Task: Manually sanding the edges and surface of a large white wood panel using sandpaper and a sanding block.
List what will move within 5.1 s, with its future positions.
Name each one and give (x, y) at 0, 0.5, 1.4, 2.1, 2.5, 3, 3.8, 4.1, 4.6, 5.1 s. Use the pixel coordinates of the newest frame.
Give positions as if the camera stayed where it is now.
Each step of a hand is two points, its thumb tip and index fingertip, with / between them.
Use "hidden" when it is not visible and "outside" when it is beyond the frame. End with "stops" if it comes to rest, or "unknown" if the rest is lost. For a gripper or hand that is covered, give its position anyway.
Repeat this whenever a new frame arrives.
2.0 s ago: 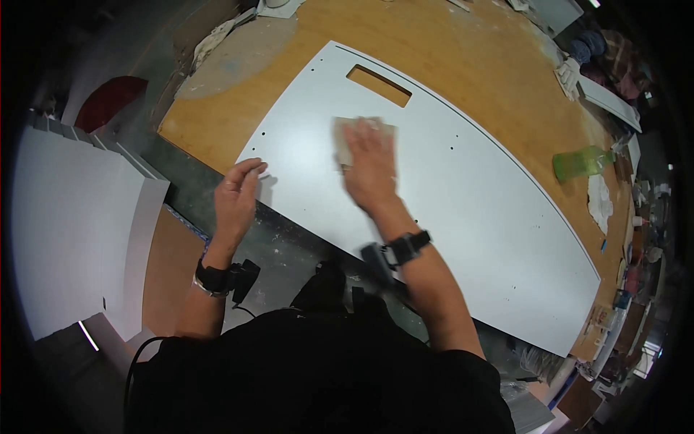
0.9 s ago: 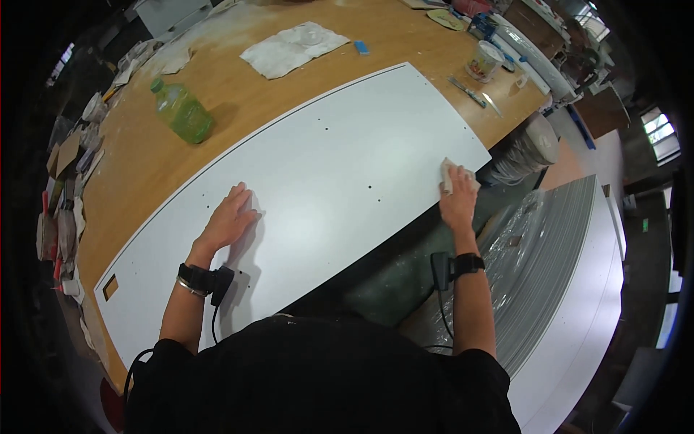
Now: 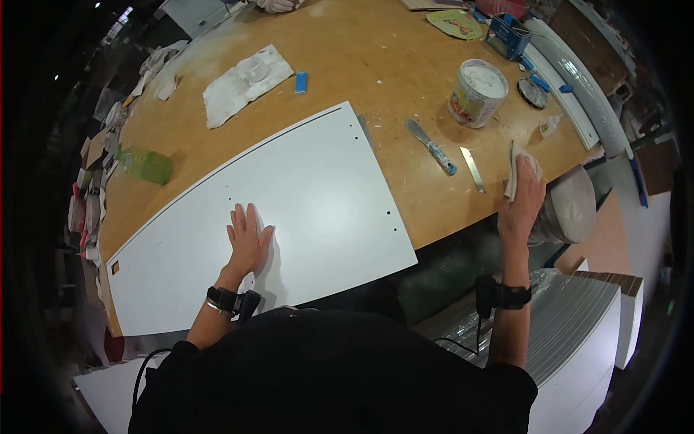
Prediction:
beige wiping cloth: (518, 169) (505, 159) stops
blue sanding block: (300, 82) (300, 82) (300, 82) (294, 86) (253, 85) (262, 73) (407, 148) (396, 145) (388, 134) (395, 129)
blue-handled putty knife: (432, 148) (430, 137) (418, 135) hidden hidden hidden (428, 142) stops
left hand: (269, 230)/(246, 206) (282, 190)/(258, 171) (272, 172)/(252, 160) (290, 173)/(268, 160) (293, 168)/(272, 157) (296, 169)/(274, 156) (275, 169)/(257, 156) stops
right hand: (502, 184)/(517, 160) (429, 156)/(430, 137) (409, 140)/(408, 124) (296, 93)/(302, 79) (253, 90)/(254, 79) (257, 80)/(262, 76) (403, 151)/(402, 136) (395, 154)/(393, 135) (386, 142)/(388, 121) (394, 137)/(398, 113)

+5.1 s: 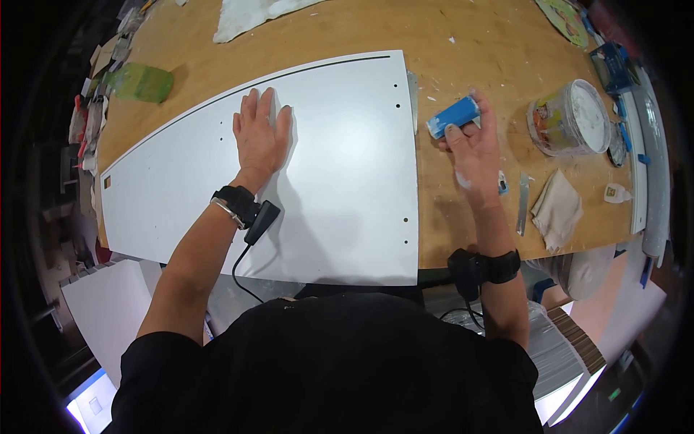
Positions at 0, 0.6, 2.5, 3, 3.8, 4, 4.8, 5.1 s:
blue sanding block: (453, 116) (429, 120) (429, 157) (453, 251) (428, 212) (426, 158) (496, 181) (470, 175)
right hand: (448, 126)/(464, 94) (426, 132)/(437, 97) (429, 174)/(435, 144) (442, 259)/(453, 241) (420, 215)/(428, 187) (422, 172)/(429, 140) (492, 186)/(515, 158) (533, 208)/(562, 183)

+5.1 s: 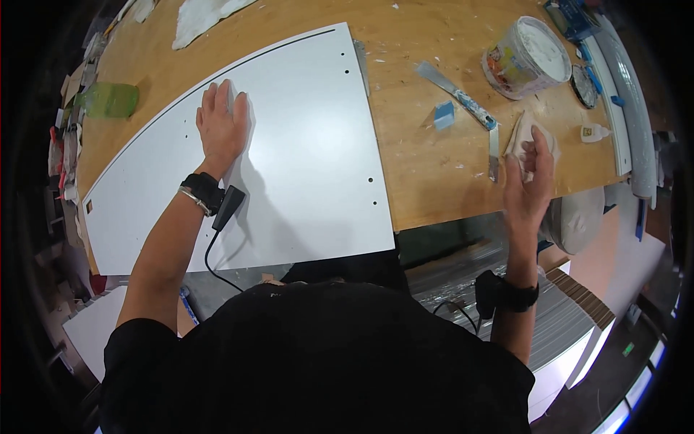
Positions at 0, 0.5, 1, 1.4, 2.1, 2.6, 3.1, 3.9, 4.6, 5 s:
beige wiping cloth: (531, 143) (393, 231) (370, 112) (375, 105) (534, 149) stops
blue sanding block: (444, 115) (444, 115) (444, 115) (444, 115) (444, 115) (412, 100) (398, 94) (404, 115) (432, 97) (401, 93)
right hand: (508, 154)/(533, 124) (399, 257)/(390, 234) (371, 123)/(380, 109) (369, 120)/(376, 111) (475, 139)/(485, 114) (406, 109)/(411, 96) (389, 106)/(389, 90) (393, 129)/(400, 106) (416, 103)/(413, 88) (391, 88)/(391, 83)

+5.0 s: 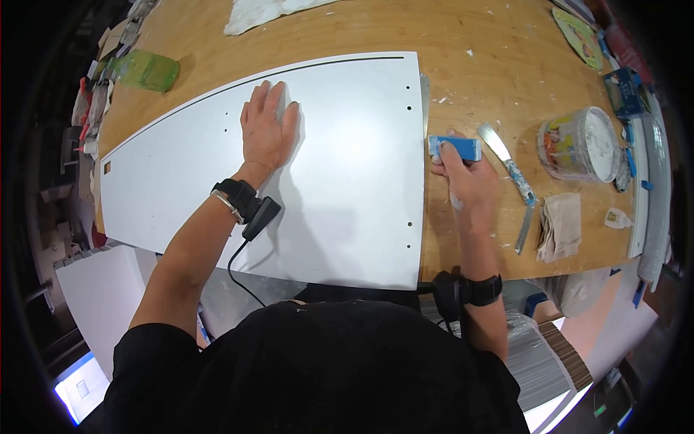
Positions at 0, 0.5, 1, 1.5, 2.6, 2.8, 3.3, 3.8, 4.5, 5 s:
beige wiping cloth: (561, 227) (561, 227) (561, 227) (561, 227) (561, 227) (561, 227) (561, 227) (552, 218) (513, 223) (392, 80)
blue sanding block: (455, 149) (448, 130) (450, 164) (442, 180) (519, 180) stops
right hand: (447, 142)/(446, 132) (436, 129)/(440, 129) (440, 166)/(446, 169) (427, 177)/(439, 175) (411, 112)/(420, 108) (417, 133)/(432, 135) (436, 291)/(442, 291) (555, 226)/(572, 208) (509, 243)/(513, 225) (369, 100)/(364, 72)

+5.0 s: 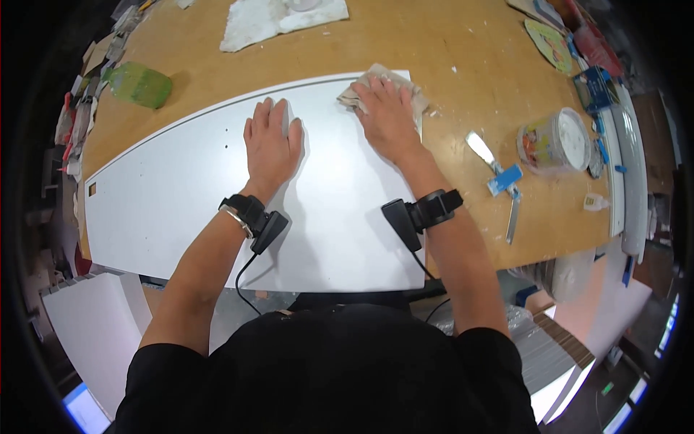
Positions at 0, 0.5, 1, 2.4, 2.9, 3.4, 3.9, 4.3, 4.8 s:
beige wiping cloth: (383, 95) (581, 214) (554, 217) stops
blue sanding block: (504, 180) (504, 180) (502, 172) (444, 284) (454, 278) (431, 296) (479, 225) (435, 136) (448, 182)
right hand: (362, 115)/(357, 88) (557, 231)/(575, 219) (495, 168)/(520, 173) (431, 282)/(441, 272) (443, 282)/(450, 258) (435, 303)/(423, 273) (462, 218)/(460, 215) (420, 140)/(429, 146) (431, 183)/(435, 181)

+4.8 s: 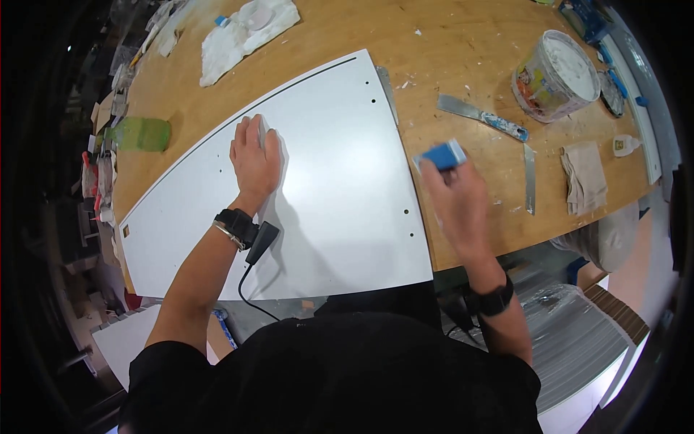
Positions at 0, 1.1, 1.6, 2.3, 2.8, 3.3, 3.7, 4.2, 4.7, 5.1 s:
beige wiping cloth: (584, 177) (584, 177) (584, 177) (584, 177) (439, 204) (398, 108) (602, 186) (570, 165) stops
blue sanding block: (440, 157) (441, 217) (583, 172) (559, 131) stops
blue-handled putty knife: (484, 117) (484, 117) (484, 117) (484, 117) (484, 117) (484, 117) (484, 117) (484, 117) (491, 123) (469, 277)
thin metal blade: (530, 179) (530, 179) (530, 179) (530, 179) (530, 179) (530, 179) (530, 179) (515, 175) (496, 197) (496, 197)
left hand: (272, 134)/(256, 117) (274, 131)/(259, 114) (292, 131)/(274, 115) (276, 133)/(259, 116) (275, 137)/(259, 119) (271, 135)/(256, 117) (266, 133)/(253, 116) (267, 132)/(253, 115) (275, 131)/(259, 114) (290, 131)/(287, 106)
right hand: (426, 163)/(433, 160) (429, 223)/(438, 214) (567, 172)/(568, 159) (568, 179)/(582, 157) (445, 232)/(448, 207) (395, 138)/(401, 116) (596, 213)/(604, 197) (515, 188)/(519, 171) (496, 140)/(490, 113) (463, 273)/(475, 252)

